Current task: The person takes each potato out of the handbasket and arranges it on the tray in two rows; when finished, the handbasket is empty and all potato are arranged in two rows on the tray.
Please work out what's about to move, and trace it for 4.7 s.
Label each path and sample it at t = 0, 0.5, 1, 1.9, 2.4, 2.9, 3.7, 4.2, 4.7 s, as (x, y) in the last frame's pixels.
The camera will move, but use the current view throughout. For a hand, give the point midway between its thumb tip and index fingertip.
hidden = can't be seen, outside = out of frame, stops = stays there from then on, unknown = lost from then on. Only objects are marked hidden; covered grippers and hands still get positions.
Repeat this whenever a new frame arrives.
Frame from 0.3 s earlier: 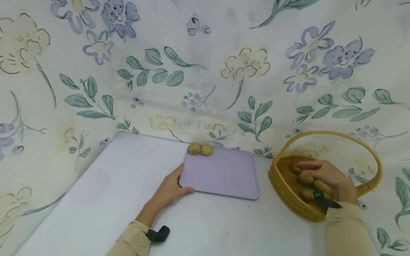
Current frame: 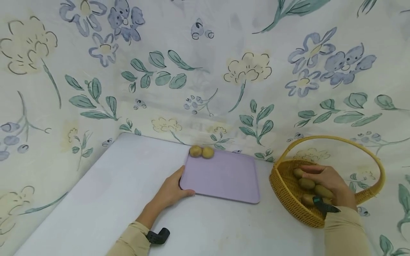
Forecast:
yellow-brown potato: (300, 173) (300, 173) (300, 172) (300, 173) (299, 173) (298, 173) (297, 173) (297, 172) (305, 165)
right hand: (297, 171) (299, 173) (297, 172) (296, 170) (294, 171) (294, 171) (291, 171) (292, 170) (302, 164)

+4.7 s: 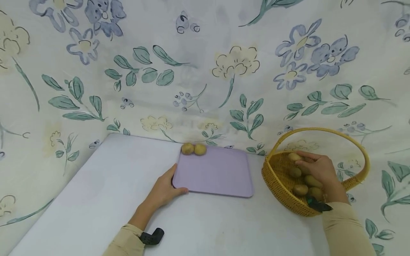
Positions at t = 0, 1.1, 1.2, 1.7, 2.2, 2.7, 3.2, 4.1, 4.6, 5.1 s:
yellow-brown potato: (295, 157) (270, 156) (263, 155) (241, 150) (228, 146) (222, 146) (219, 148) (212, 149) stops
right hand: (292, 156) (268, 154) (261, 153) (238, 149) (225, 145) (218, 144) (215, 146) (208, 147) stops

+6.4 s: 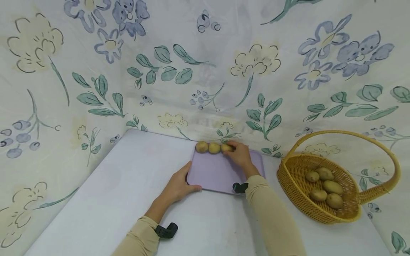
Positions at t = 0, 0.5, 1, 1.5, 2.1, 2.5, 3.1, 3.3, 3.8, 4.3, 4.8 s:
right hand: (221, 148) (220, 147) (226, 146) (250, 154) (302, 174) (306, 175) (303, 171) (303, 173) (305, 176) (304, 169) (305, 167)

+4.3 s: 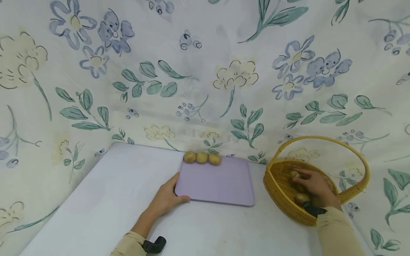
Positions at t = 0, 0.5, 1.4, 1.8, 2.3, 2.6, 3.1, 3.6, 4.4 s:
yellow-brown potato: (295, 175) (294, 175) (294, 165) (278, 167) (244, 159) (235, 157) (232, 155) (229, 157) (230, 159)
right hand: (288, 174) (289, 172) (293, 163) (274, 164) (238, 159) (230, 157) (226, 155) (222, 156) (222, 158)

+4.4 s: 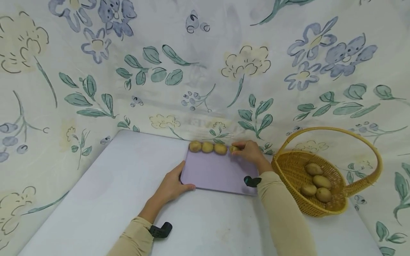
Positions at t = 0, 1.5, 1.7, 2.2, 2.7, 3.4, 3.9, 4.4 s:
right hand: (228, 149) (225, 149) (225, 149) (226, 148) (237, 146) (287, 171) (301, 180) (301, 187)

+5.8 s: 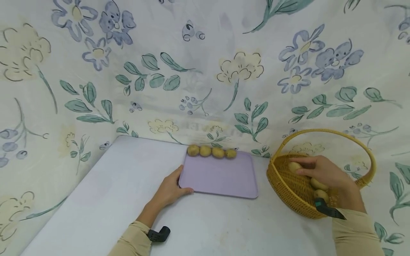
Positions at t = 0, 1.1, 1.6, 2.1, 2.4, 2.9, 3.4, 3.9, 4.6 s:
yellow-brown potato: (295, 167) (235, 156) (209, 155) (196, 160) (192, 159) (190, 159) stops
right hand: (287, 165) (227, 158) (201, 157) (187, 160) (184, 160) stops

